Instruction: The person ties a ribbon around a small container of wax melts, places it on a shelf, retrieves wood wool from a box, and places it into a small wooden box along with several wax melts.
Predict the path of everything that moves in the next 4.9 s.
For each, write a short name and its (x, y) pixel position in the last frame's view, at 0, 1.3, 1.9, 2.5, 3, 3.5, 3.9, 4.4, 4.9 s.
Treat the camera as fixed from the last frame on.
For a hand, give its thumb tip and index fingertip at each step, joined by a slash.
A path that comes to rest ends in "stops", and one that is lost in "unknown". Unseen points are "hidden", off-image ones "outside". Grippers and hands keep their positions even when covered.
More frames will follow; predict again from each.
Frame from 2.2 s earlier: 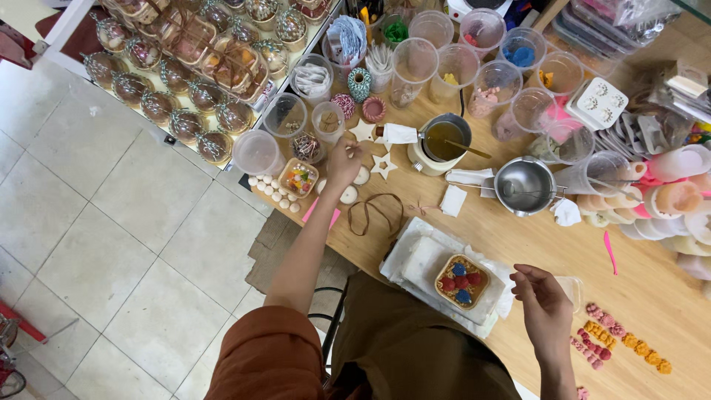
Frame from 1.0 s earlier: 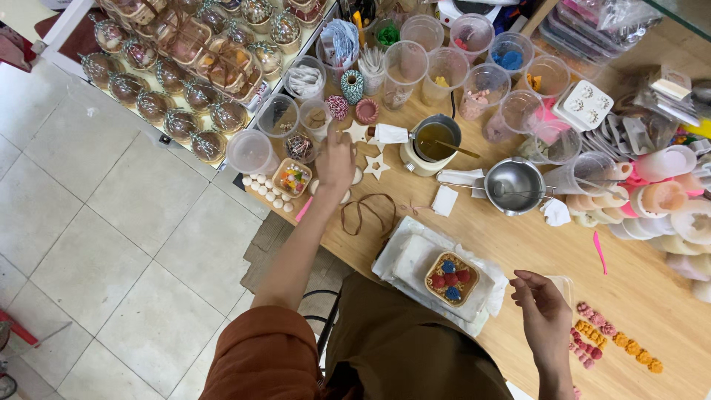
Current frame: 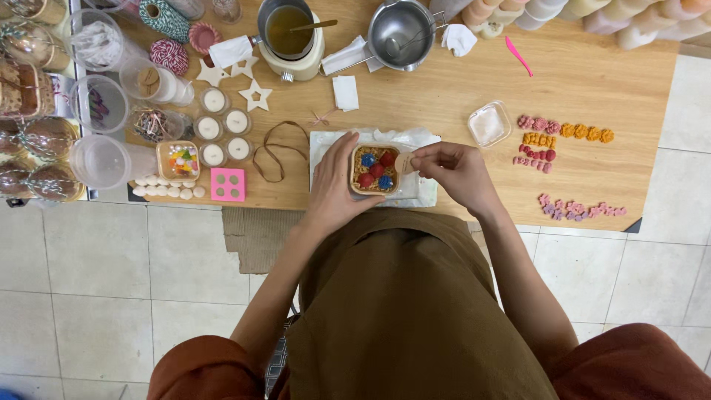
round brown paper tag: (404, 163) hidden hidden hidden hidden hidden hidden hidden (380, 182)
small pink twine bow: (319, 119) (319, 119) (319, 119) hidden hidden (395, 102) (408, 122) (387, 152) (381, 160)
left hand: (382, 200)/(354, 134) (381, 200)/(357, 134) (384, 195)/(354, 135) (368, 207)/(327, 149) (360, 202)/(355, 184) (371, 177)/(367, 174) (380, 179)/(374, 177) (378, 176)/(371, 167) (370, 172)/(362, 161)
right hand: (421, 163)/(416, 157) (378, 185)/(377, 166) (424, 153)/(423, 146) (318, 112)/(309, 110) (311, 102)/(310, 100) (401, 91)/(402, 86) (418, 112)/(419, 104) (401, 141)/(401, 132) (398, 157)/(395, 149)

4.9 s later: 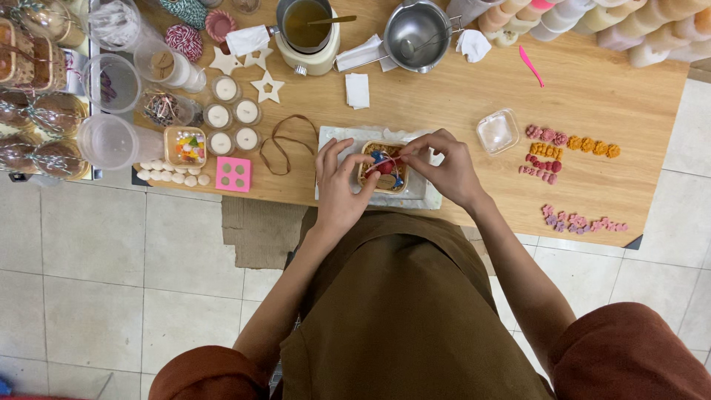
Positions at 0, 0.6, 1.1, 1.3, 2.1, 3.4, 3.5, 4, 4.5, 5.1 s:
clear square plastic lid: (498, 131) (498, 131) (498, 131) (494, 132) (469, 115) (462, 197) (453, 190) (431, 174) (420, 181) (419, 184)
left hand: (376, 174)/(369, 162) (380, 175)/(378, 158) (368, 166)/(361, 139) (355, 160)/(347, 137) (350, 160)/(342, 143) (448, 255)/(430, 144) (448, 246)/(424, 141) (443, 231)/(450, 182) (455, 205)/(443, 177) (448, 207)/(447, 187)
right hand: (405, 160)/(402, 152) (403, 162)/(404, 150) (497, 114)/(504, 103) (490, 145)/(521, 104) (472, 138)/(494, 101) (425, 198)/(491, 160) (445, 195)/(511, 133) (474, 195)/(489, 163) (464, 212)/(472, 185) (463, 212)/(470, 190)

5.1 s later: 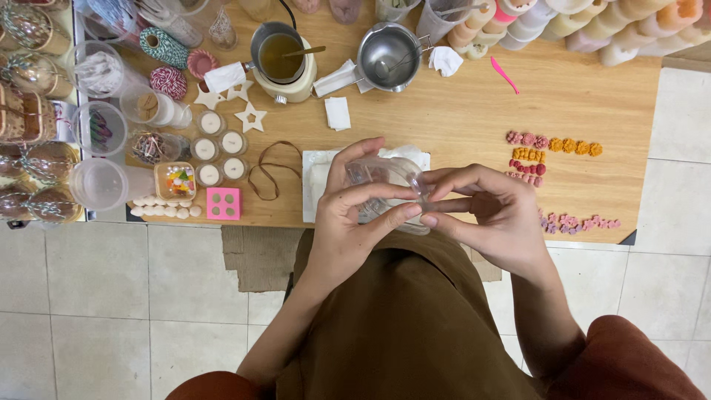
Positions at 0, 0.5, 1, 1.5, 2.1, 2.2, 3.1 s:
clear square plastic lid: (387, 193) (379, 188) (398, 173) (383, 169) (385, 173) (385, 173) (413, 153)
left hand: (415, 214)/(412, 195) (409, 209)/(400, 202) (411, 199)/(405, 184) (408, 186)/(404, 177) (405, 192)/(395, 186) (407, 192)/(396, 187) (426, 162)/(426, 155)
right hand: (432, 217)/(437, 195) (420, 211)/(426, 180) (426, 189)/(446, 183) (409, 186)/(426, 178) (400, 192)/(416, 184) (401, 190)/(419, 179) (430, 165)/(444, 161)

